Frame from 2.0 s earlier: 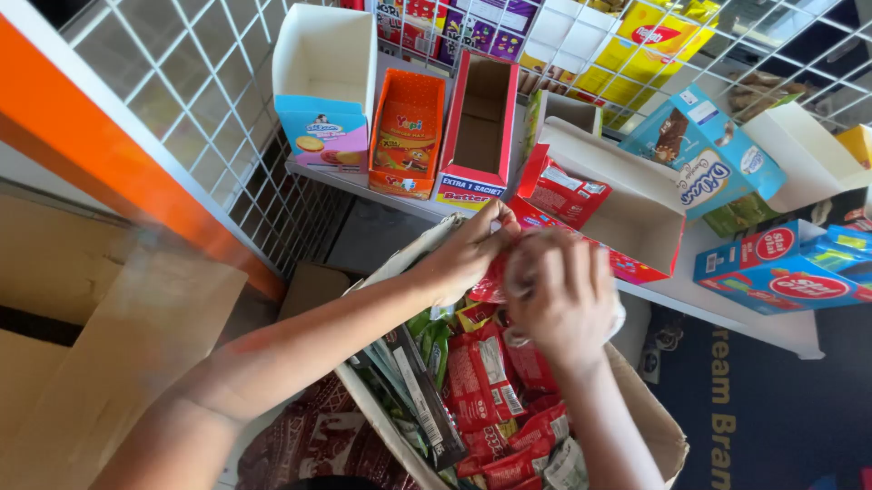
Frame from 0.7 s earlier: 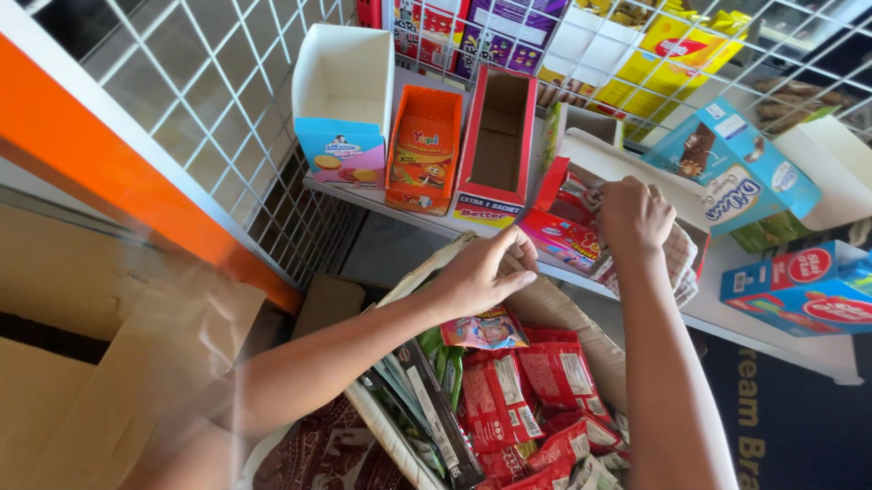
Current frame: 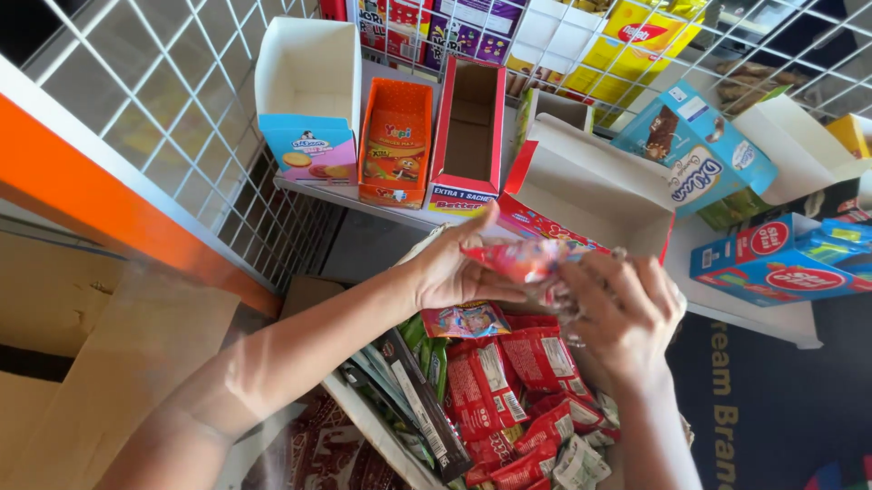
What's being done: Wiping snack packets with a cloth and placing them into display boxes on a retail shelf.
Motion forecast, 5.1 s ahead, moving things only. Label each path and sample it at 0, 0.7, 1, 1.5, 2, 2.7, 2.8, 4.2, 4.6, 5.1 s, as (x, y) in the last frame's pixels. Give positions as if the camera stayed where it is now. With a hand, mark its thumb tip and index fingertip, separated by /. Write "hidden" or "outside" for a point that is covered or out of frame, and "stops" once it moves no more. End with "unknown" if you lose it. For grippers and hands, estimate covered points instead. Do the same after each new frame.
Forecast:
red-and-white checked cloth: (572, 293) (594, 337) (616, 335) (621, 347) (571, 297) (569, 282) (586, 280) (641, 304) (558, 299) (639, 315)
red Yupi candy packet: (525, 259) (518, 298) (530, 303) (559, 292) (528, 304) (536, 290) (541, 287) (543, 270) (540, 262) (602, 286)
left hand: (485, 203)/(532, 252) (518, 277)/(528, 247) (514, 251)/(513, 257) (512, 274)/(534, 280) (509, 265)/(530, 264) (509, 253)/(540, 241) (507, 255)/(539, 247) (508, 265)/(529, 255) (512, 255)/(531, 233) (547, 252)/(552, 257)
right hand: (581, 298)/(567, 263) (562, 330)/(574, 305) (586, 316)/(602, 298) (510, 334)/(527, 299) (539, 325)/(560, 272) (542, 323)/(543, 271) (580, 312)/(585, 263) (617, 308)/(655, 283) (512, 331)/(550, 280) (604, 326)/(622, 291)

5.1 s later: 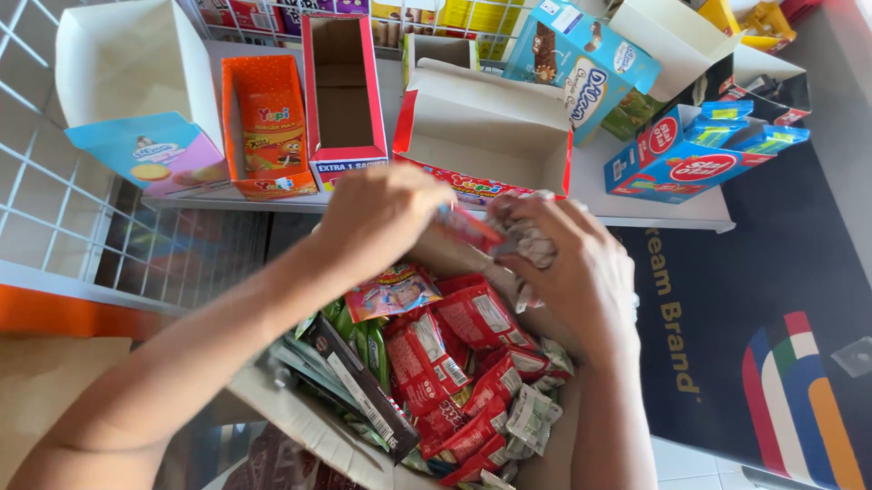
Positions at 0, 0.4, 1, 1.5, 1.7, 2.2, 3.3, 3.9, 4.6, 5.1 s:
red-and-white checked cloth: (531, 242) (614, 201) (591, 199) (549, 223) (523, 242) (452, 224) (491, 253) (523, 241) (466, 242) (480, 270)
red Yupi candy packet: (467, 226) (495, 139) (474, 138) stops
left hand: (434, 202)/(441, 206) (477, 105)/(481, 112) (456, 107)/(459, 105) (518, 136)/(513, 109) (502, 212)/(503, 181) (478, 179)/(481, 158) (468, 241)/(486, 195) (472, 262)/(501, 243) (444, 181)/(494, 195) (466, 251)/(487, 235)
right hand: (502, 262)/(511, 223) (578, 204)/(624, 181) (559, 208)/(595, 175) (520, 242)/(578, 163) (532, 266)/(595, 170) (479, 258)/(526, 182) (529, 244)/(636, 190) (609, 204)/(614, 173) (523, 247)/(535, 230) (511, 280)/(528, 243)

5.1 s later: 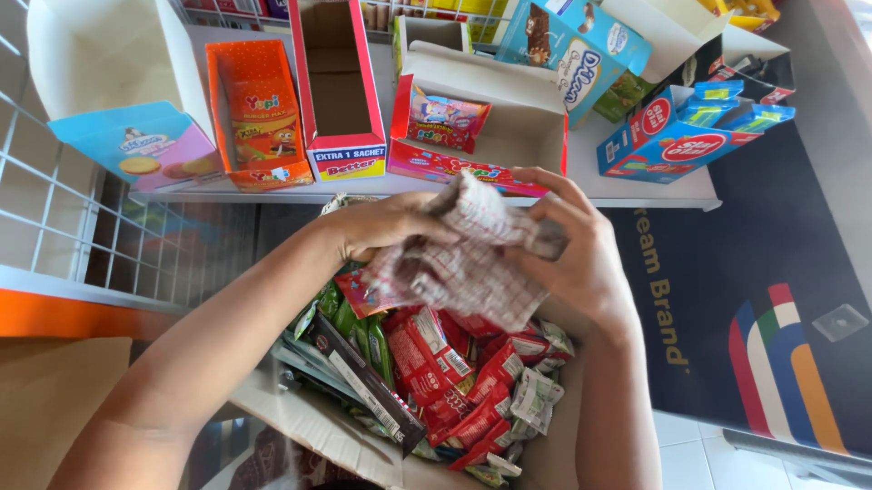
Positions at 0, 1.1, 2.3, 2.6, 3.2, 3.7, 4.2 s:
red-and-white checked cloth: (470, 256) (588, 183) (469, 200) (460, 225) (536, 267) (613, 197) (512, 193)
red Yupi candy packet: (365, 291) (394, 299) (439, 240) (451, 182) (489, 202) (474, 211) (460, 211)
left hand: (455, 237)/(475, 222) (454, 293)/(413, 252) (415, 157)/(480, 168) (385, 162)/(477, 197) (457, 213)/(413, 131) (414, 174)/(443, 172) (427, 196)/(473, 181)
right hand: (501, 264)/(518, 227) (589, 218)/(590, 154) (479, 258)/(461, 211) (469, 267)/(450, 238) (523, 244)/(530, 216) (584, 216)/(620, 172) (511, 247)/(509, 203)

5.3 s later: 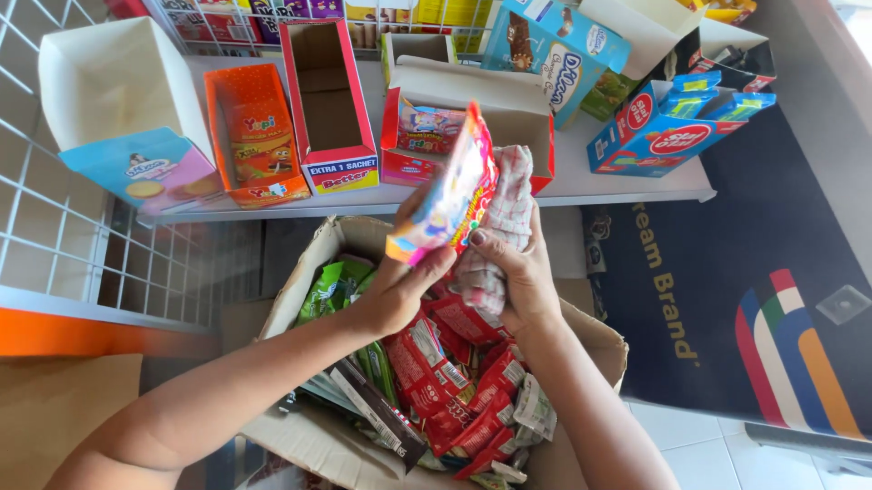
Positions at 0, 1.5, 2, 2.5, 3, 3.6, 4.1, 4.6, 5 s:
red-and-white checked cloth: (501, 225) (485, 204) (530, 222) (537, 200) (529, 179) (574, 161) (564, 164) (575, 163) (529, 248)
red Yupi candy packet: (450, 191) (446, 239) (432, 203) (489, 217) (478, 195) (459, 145) (455, 144) (437, 138) (437, 138)
red Yupi candy packet: (425, 362) (425, 362) (425, 362) (425, 362) (425, 362) (425, 362) (425, 362) (425, 362) (430, 379)
left hand: (448, 248)/(441, 180) (446, 246)/(449, 200) (380, 194)/(402, 190) (451, 245)/(447, 174) (432, 185)/(454, 177) (448, 124)/(451, 127) (438, 115)/(440, 120) (461, 225)/(476, 223) (428, 383)/(474, 359)
right hand: (476, 237)/(501, 185) (484, 248)/(476, 216) (528, 218)/(531, 191) (532, 228)/(536, 212) (523, 222)/(526, 190) (558, 199)/(570, 169) (548, 200)/(558, 171) (565, 207)/(564, 168) (530, 245)/(519, 221)

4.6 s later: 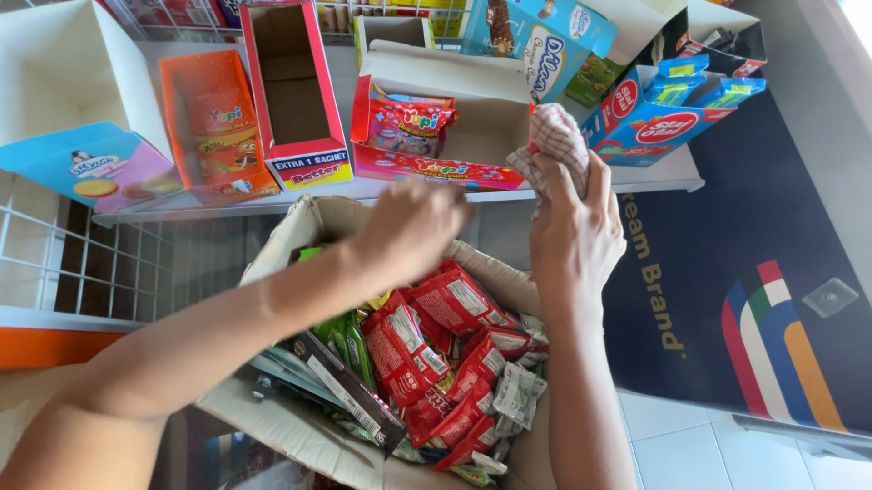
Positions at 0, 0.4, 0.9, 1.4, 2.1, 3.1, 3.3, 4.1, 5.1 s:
red-and-white checked cloth: (553, 150) (510, 238) (541, 187) (401, 223) (486, 245) (465, 198) (392, 245) (424, 243) (398, 254)
red Yupi candy packet: (405, 351) (407, 376) (431, 256) (406, 192) (381, 169) (413, 235) (414, 200) (406, 215) (384, 207)
left hand: (439, 216)/(455, 213) (407, 378)/(454, 353) (423, 226)/(406, 182) (364, 184)/(387, 175) (291, 163)/(325, 115) (378, 212)/(433, 207) (365, 203)/(410, 200) (371, 217)/(424, 223) (318, 202)/(376, 154)
right hand: (544, 196)/(541, 156) (511, 235)/(499, 211) (548, 219)/(546, 170) (430, 262)/(391, 240) (479, 228)/(482, 190) (460, 250)/(449, 201) (419, 285)/(401, 263) (427, 278)/(399, 261) (425, 298)/(378, 275)

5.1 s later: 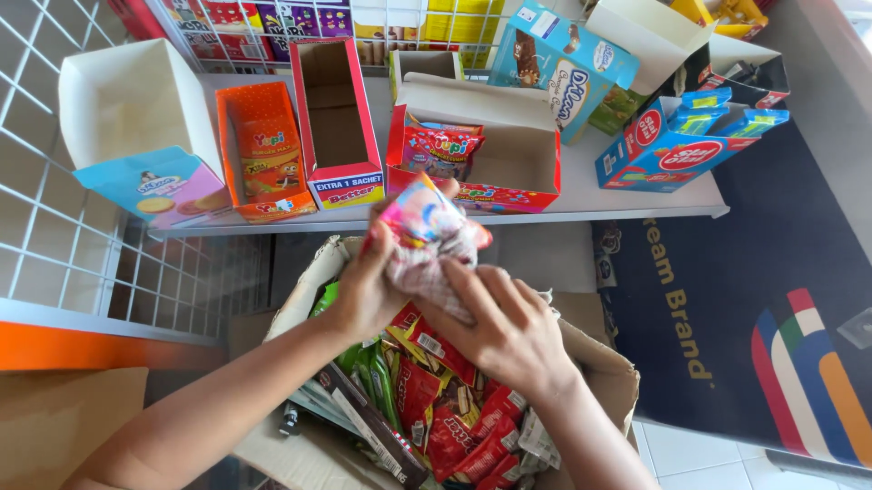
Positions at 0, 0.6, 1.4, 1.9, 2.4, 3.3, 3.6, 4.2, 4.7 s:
red-and-white checked cloth: (436, 269) (479, 236) (496, 243) (557, 217) (611, 199) (596, 201) stops
red Yupi candy packet: (429, 225) (442, 239) (454, 256) (465, 248) (483, 135) (459, 140) stops
left hand: (369, 219)/(419, 177) (438, 259)/(449, 214) (456, 296)/(466, 231) (456, 279)/(463, 239) (468, 139)/(460, 108) (431, 141)/(429, 146) (431, 136)/(435, 133) stops
right hand: (460, 313)/(418, 288) (480, 285)/(453, 250) (514, 282)/(482, 217) (574, 264)/(550, 216) (600, 244)/(614, 177) (595, 251)/(607, 180) (592, 252)/(606, 181) stops

